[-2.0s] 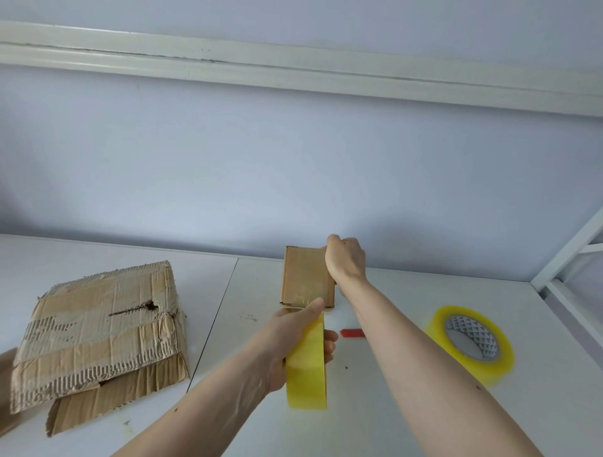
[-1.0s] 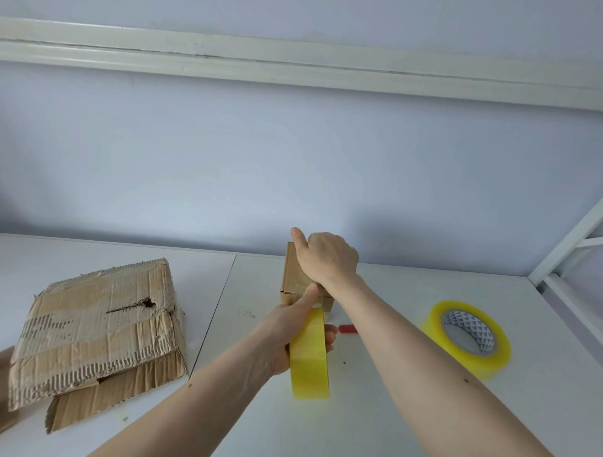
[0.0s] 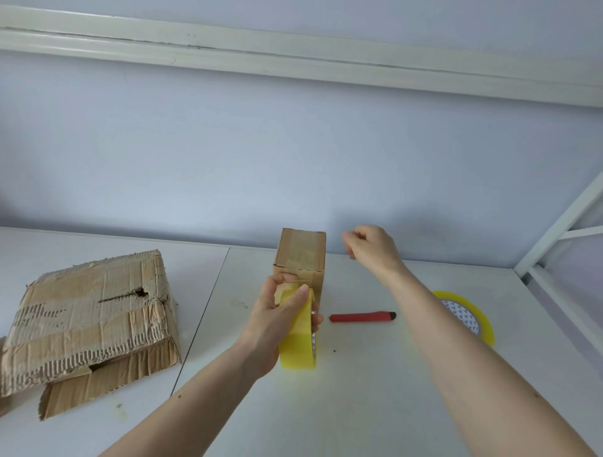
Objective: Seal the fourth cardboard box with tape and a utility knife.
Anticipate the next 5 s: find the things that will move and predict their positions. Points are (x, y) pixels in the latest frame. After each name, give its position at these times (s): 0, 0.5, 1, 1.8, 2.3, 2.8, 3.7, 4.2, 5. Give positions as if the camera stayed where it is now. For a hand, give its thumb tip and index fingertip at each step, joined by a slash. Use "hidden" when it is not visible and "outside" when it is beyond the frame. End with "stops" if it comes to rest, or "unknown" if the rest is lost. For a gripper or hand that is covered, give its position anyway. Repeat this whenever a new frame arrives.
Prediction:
small brown cardboard box: (300, 265) (300, 265) (300, 265) (300, 265) (300, 265) (300, 265) (300, 265) (300, 265) (280, 287)
yellow tape roll: (299, 328) (298, 333) (298, 333) (297, 332) (286, 347) (284, 355) (300, 365) (377, 326) (365, 345)
red utility knife: (363, 318) (366, 312) (336, 299) (319, 262) (314, 262) (306, 294) (345, 343) (357, 333) (360, 348)
left hand: (309, 288)/(301, 283) (310, 290)/(302, 283) (309, 289)/(303, 283) (308, 288)/(303, 288) (303, 305)/(296, 304) (304, 314)/(297, 312) (324, 347)/(285, 329) (289, 284)/(275, 289) (264, 263)/(275, 259)
right hand: (348, 236)/(352, 250) (367, 298)/(366, 306) (337, 287)/(349, 282) (298, 255)/(309, 239) (301, 248)/(309, 252) (309, 276)/(316, 296) (300, 313)/(317, 332) (345, 330)/(382, 277) (302, 228)/(308, 240)

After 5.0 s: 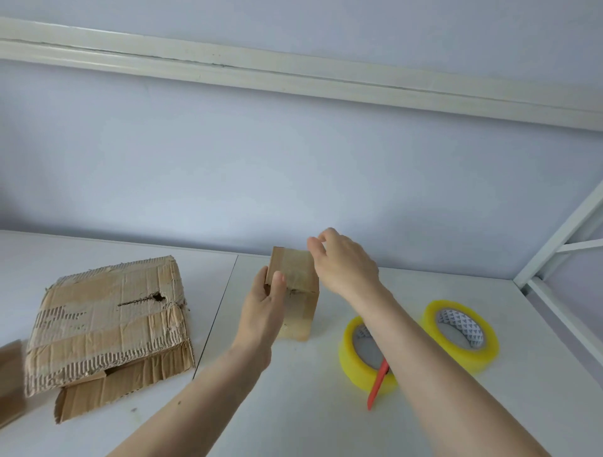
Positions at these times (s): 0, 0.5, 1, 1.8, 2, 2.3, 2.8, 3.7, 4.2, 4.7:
small brown cardboard box: (295, 293) (292, 316) (291, 316) (286, 350) (285, 350) (285, 348) (284, 347) (280, 342) (282, 355) (275, 362)
left hand: (279, 269)/(288, 266) (275, 270)/(287, 270) (273, 274)/(284, 270) (260, 283)/(273, 296) (259, 284)/(271, 295) (258, 286)/(269, 299) (254, 284)/(267, 305) (250, 279)/(273, 292) (236, 264)/(261, 280) (255, 291)/(266, 304)
right hand: (316, 237)/(320, 248) (285, 252)/(297, 268) (285, 261)/(301, 260) (270, 275)/(289, 290) (270, 277)/(290, 286) (275, 287)/(293, 276) (274, 307)/(294, 302) (273, 277)/(293, 282) (260, 280)/(285, 298) (265, 286)/(290, 300)

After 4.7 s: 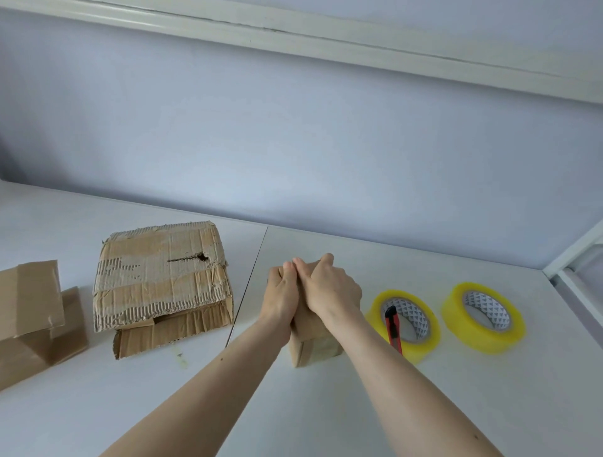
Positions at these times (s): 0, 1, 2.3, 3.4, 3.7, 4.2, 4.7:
small brown cardboard box: (312, 322) (301, 295) outside outside outside outside hidden
left hand: (290, 259)/(298, 272) (286, 275)/(296, 273) unknown
right hand: (300, 254)/(322, 270) (310, 251)/(326, 263) outside outside outside outside outside

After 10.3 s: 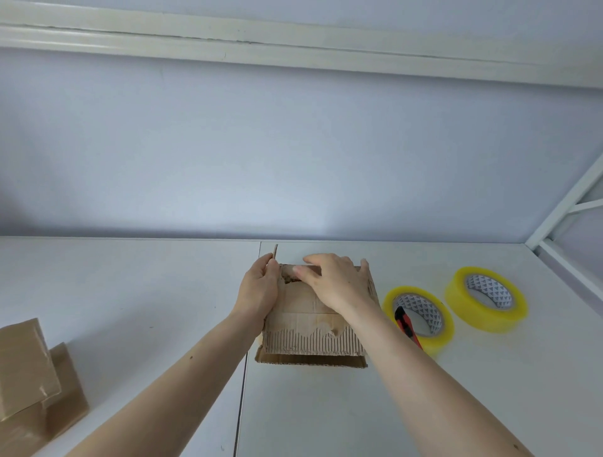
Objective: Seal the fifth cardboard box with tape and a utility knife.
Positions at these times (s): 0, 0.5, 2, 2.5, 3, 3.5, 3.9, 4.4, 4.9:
yellow tape roll: (417, 319) (417, 319) (349, 246) (320, 254) (305, 267) (286, 355) (281, 391) (279, 390) (280, 398)
red utility knife: (408, 329) (408, 329) (390, 225) (347, 227) (339, 204) (323, 200) (297, 219) (293, 238) (292, 248)
left hand: (272, 260)/(280, 259) (286, 235)/(271, 225) (375, 257)/(371, 250) (348, 259)/(344, 247) (333, 252)/(309, 220) (330, 313)/(326, 321) (308, 338)/(309, 353) (297, 330)/(300, 351) (297, 333)/(301, 360)
right hand: (295, 260)/(303, 265) (371, 263)/(384, 276) (373, 197)/(392, 208) (346, 226)/(350, 231) (326, 200)/(340, 214) (317, 196)/(330, 215) (298, 216)/(315, 230) (292, 236)/(313, 241) (284, 244)/(313, 246)

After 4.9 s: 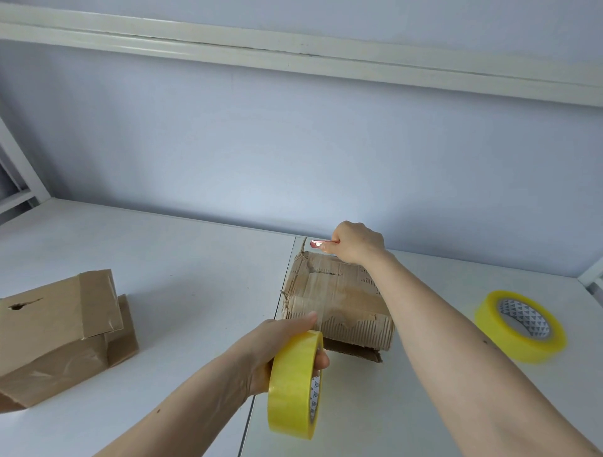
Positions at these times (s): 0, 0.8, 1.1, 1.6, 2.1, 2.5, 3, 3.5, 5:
yellow tape roll: (295, 383) (292, 386) (293, 388) (294, 386) (294, 383) (295, 376) (298, 375) (304, 375) (308, 351)
red utility knife: (325, 244) (330, 248) (339, 237) (315, 246) (312, 241) (386, 268) (409, 307) (409, 307) (345, 299)
left hand: (320, 319)/(320, 345) (320, 326)/(316, 346) (324, 329)/(317, 348) (324, 328)/(319, 347) (325, 326)/(319, 343) (325, 322)/(319, 337) (324, 324)/(320, 339) (324, 323)/(317, 325) (327, 314)/(315, 306)
right hand: (318, 241)/(345, 246) (322, 255)/(341, 256) (312, 245)/(348, 250) (306, 258)/(311, 262) (305, 241)/(312, 259) (389, 258)/(400, 272) (293, 265)/(302, 253) (319, 256)/(324, 245) (366, 297)/(380, 313)

